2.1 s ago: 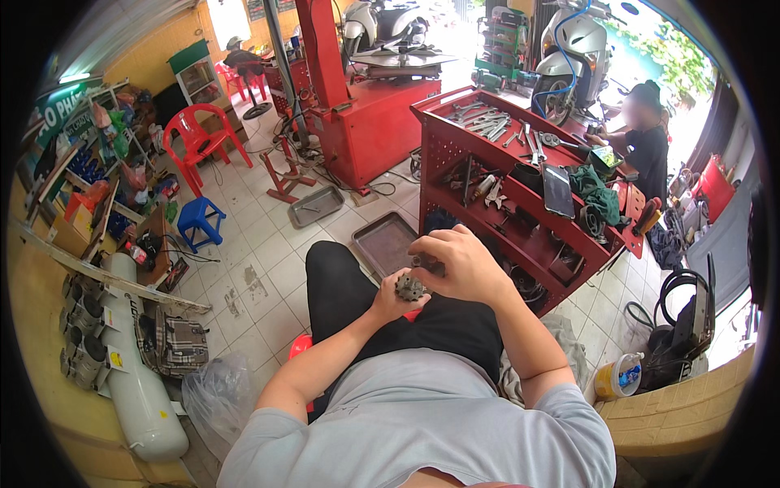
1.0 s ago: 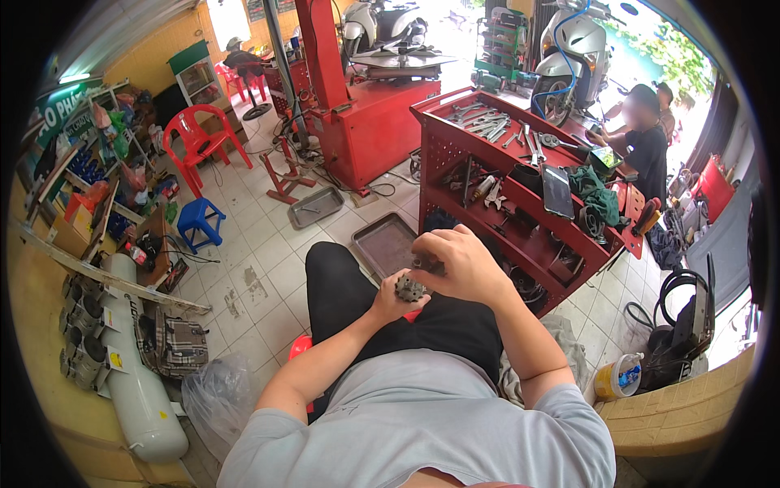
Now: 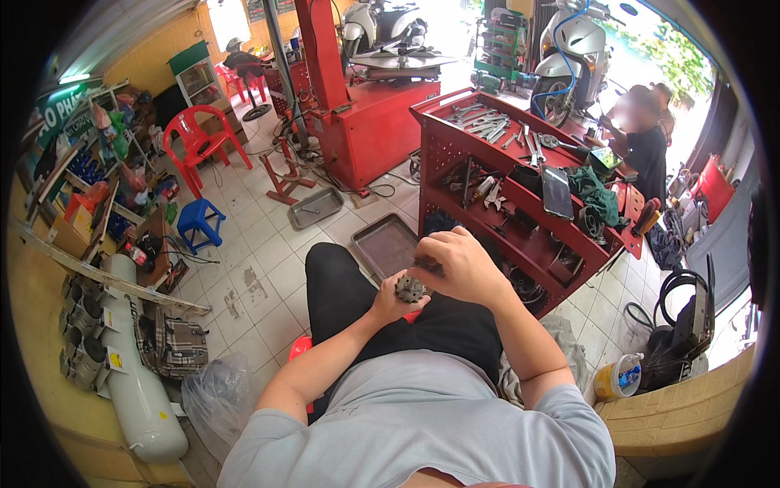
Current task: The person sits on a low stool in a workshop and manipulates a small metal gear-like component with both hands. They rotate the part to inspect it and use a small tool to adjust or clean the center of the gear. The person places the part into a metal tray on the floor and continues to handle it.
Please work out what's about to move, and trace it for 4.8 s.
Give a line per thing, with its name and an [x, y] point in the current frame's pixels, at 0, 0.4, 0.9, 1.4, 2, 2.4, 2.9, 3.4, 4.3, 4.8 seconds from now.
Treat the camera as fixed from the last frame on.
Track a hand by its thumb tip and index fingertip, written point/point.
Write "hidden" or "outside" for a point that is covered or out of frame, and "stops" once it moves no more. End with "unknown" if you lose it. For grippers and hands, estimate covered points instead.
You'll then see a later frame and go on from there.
small metal hand tool: [425, 264] [426, 263] [424, 263] [426, 264] [425, 263] [424, 263] [426, 264] [426, 265] [409, 268] [417, 253]

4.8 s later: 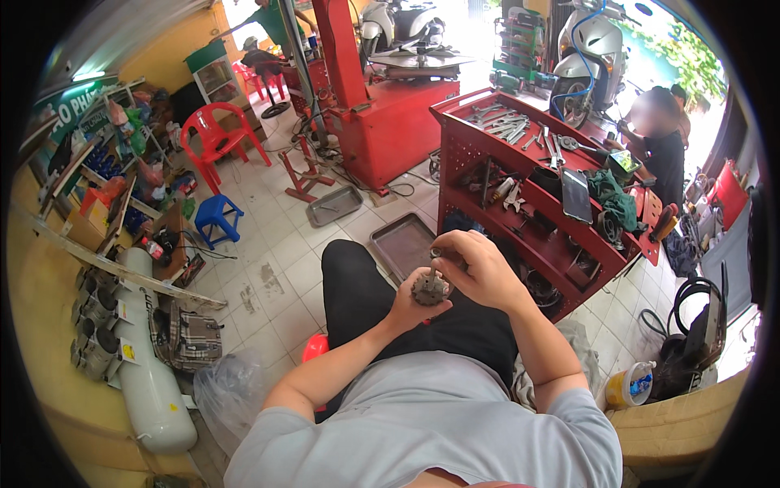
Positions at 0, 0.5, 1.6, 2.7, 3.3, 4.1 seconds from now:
small metal hand tool: [436, 254] [443, 251] [441, 261] [439, 271] stops
left hand: [451, 302]/[440, 278] [451, 309]/[444, 283] [457, 315]/[450, 291] [452, 310]/[442, 288] stops
right hand: [438, 264]/[436, 248] [442, 261]/[443, 241] [434, 275]/[440, 258] [439, 282]/[432, 263] stops

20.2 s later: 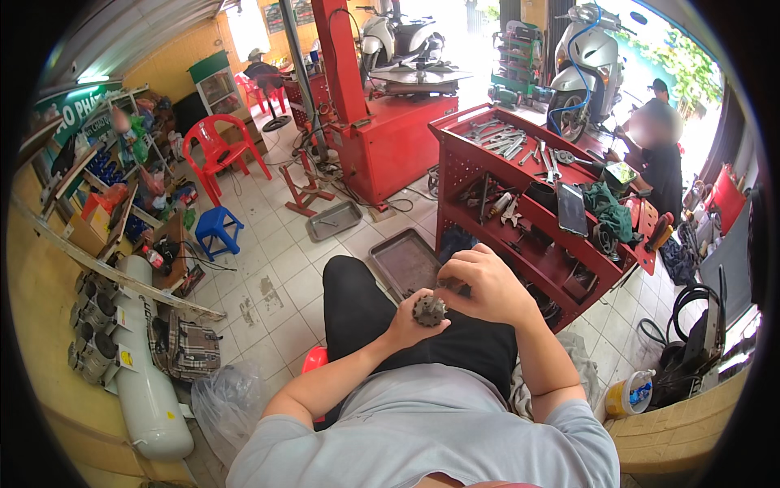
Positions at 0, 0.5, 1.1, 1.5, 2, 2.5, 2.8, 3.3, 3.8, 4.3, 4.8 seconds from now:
toothed metal gear component: [429, 310] [440, 310] [445, 306] [447, 305] [448, 302] [454, 295] [452, 296] [451, 303] [451, 302] [458, 306] [444, 290]
small metal hand tool: [450, 285] [459, 276] [464, 271] [464, 271] [467, 268] stops
left hand: [448, 325]/[439, 299] [446, 326]/[441, 289] [435, 309]/[441, 286] [436, 310]/[442, 286] [440, 313]/[438, 287] [438, 314]/[436, 311] [438, 303]/[435, 284] [442, 313]/[442, 284] [444, 314]/[443, 285] [437, 315]/[444, 309] [435, 303]/[428, 281]
right hand: [440, 296]/[445, 284] [449, 284]/[453, 273] [453, 279]/[459, 268] [453, 280]/[459, 268] [456, 273]/[461, 264] [461, 265]/[470, 254] [458, 270]/[467, 259] stops

